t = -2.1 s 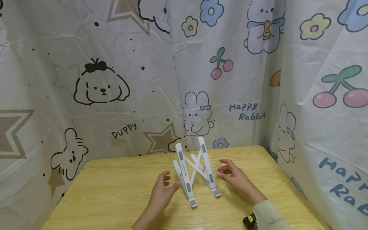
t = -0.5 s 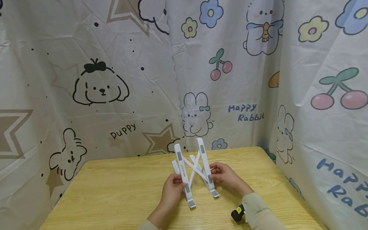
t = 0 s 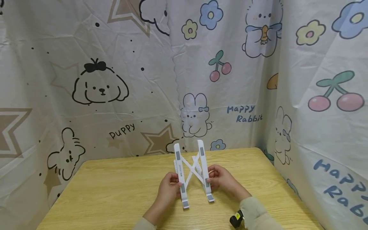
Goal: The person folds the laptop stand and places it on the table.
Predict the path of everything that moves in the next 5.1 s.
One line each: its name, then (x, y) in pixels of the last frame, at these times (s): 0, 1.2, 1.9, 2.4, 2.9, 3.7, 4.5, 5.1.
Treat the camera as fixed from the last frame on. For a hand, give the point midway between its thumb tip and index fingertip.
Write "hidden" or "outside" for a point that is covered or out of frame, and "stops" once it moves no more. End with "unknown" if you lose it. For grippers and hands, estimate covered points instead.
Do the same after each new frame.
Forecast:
left hand: (180, 179) (176, 179) (180, 179) (182, 179) (185, 179) (189, 179) (189, 193) (190, 196)
right hand: (205, 174) (202, 180) (199, 180) (197, 180) (196, 180) (196, 181) (207, 151) (197, 145)

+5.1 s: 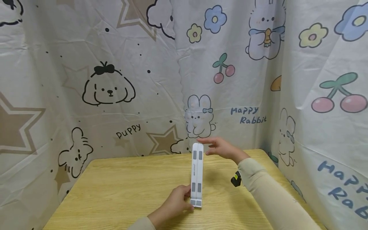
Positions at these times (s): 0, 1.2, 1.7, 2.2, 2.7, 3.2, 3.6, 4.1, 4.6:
left hand: (194, 195) (193, 191) (192, 190) (193, 193) (193, 194) (188, 186) (184, 184) (182, 181) (182, 179)
right hand: (200, 146) (207, 146) (209, 148) (211, 148) (211, 149) (213, 152) (212, 153) stops

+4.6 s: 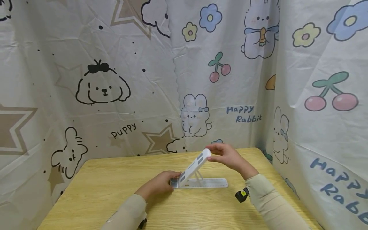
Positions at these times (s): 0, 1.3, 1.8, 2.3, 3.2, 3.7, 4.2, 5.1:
white folding laptop stand: (194, 171) (198, 178) (199, 178) (199, 179) (198, 177) (198, 179) (196, 180) (194, 181)
left hand: (178, 179) (202, 156) (203, 157) (203, 156) (201, 157) (200, 155) (198, 156) (196, 158)
right hand: (205, 152) (221, 178) (222, 180) (222, 184) (220, 188) (216, 191) (211, 195) (209, 192)

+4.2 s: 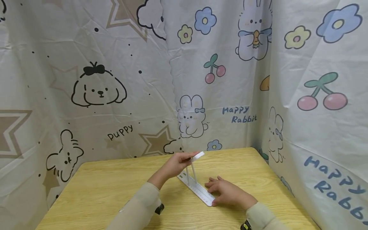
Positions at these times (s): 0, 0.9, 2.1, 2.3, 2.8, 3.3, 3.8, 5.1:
white folding laptop stand: (193, 180) (191, 181) (184, 183) (183, 183) (180, 184) stops
left hand: (195, 156) (193, 159) (185, 160) (183, 161) (180, 161) (179, 161) (178, 163) (175, 182)
right hand: (208, 196) (206, 192) (193, 196) (191, 196) (186, 197) (185, 197) (185, 191) (182, 184)

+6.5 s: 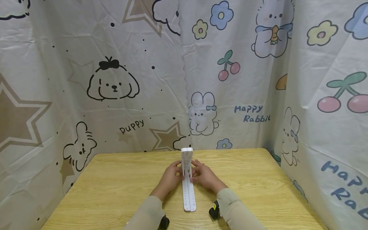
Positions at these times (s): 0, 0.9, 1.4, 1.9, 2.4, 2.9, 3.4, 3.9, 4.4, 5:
left hand: (183, 175) (183, 166) (183, 166) (182, 162) (183, 162) (183, 166) (183, 168) (183, 170) (184, 172) (184, 173)
right hand: (191, 177) (190, 170) (188, 167) (190, 164) (188, 162) (189, 164) (189, 167) (188, 169) (189, 171) (190, 172)

